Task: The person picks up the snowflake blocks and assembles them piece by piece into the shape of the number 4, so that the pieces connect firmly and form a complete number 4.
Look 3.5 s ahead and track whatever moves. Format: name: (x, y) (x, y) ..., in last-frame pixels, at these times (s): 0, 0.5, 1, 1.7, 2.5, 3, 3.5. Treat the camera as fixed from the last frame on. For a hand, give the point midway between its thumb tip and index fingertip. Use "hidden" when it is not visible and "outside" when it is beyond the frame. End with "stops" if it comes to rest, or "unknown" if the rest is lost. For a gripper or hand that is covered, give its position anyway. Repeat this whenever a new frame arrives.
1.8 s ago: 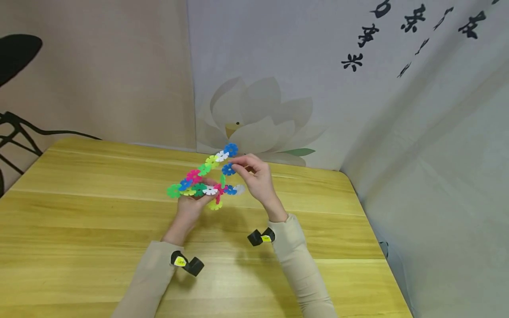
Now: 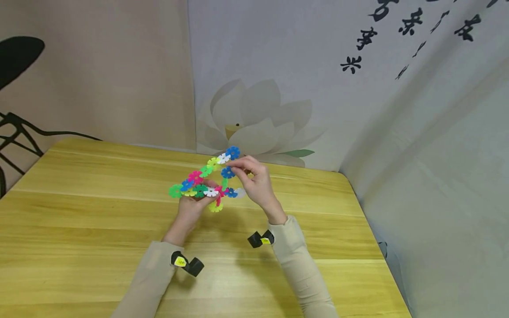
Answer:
multicolored snowflake block assembly: (208, 190) (207, 191) (209, 192) (207, 191) (211, 188) (228, 197) (235, 200)
blue snowflake block: (228, 172) (231, 172) (228, 176) (227, 178) (229, 172) (243, 180) (249, 186)
right hand: (225, 167) (229, 168) (227, 173) (225, 174) (240, 190) (254, 196) (258, 202)

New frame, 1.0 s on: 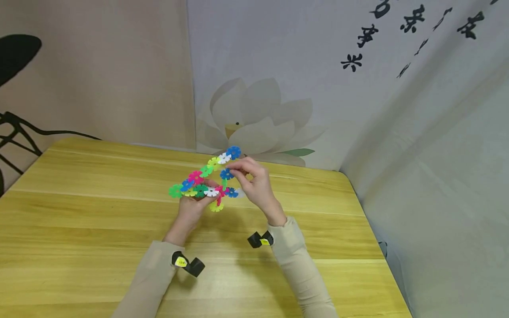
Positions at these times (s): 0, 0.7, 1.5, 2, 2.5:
multicolored snowflake block assembly: (208, 190) (206, 189) (209, 186) (227, 195) (234, 199)
blue snowflake block: (227, 174) (226, 176) (228, 170) (242, 178) (248, 184)
right hand: (225, 170) (223, 172) (238, 188) (253, 194) (257, 201)

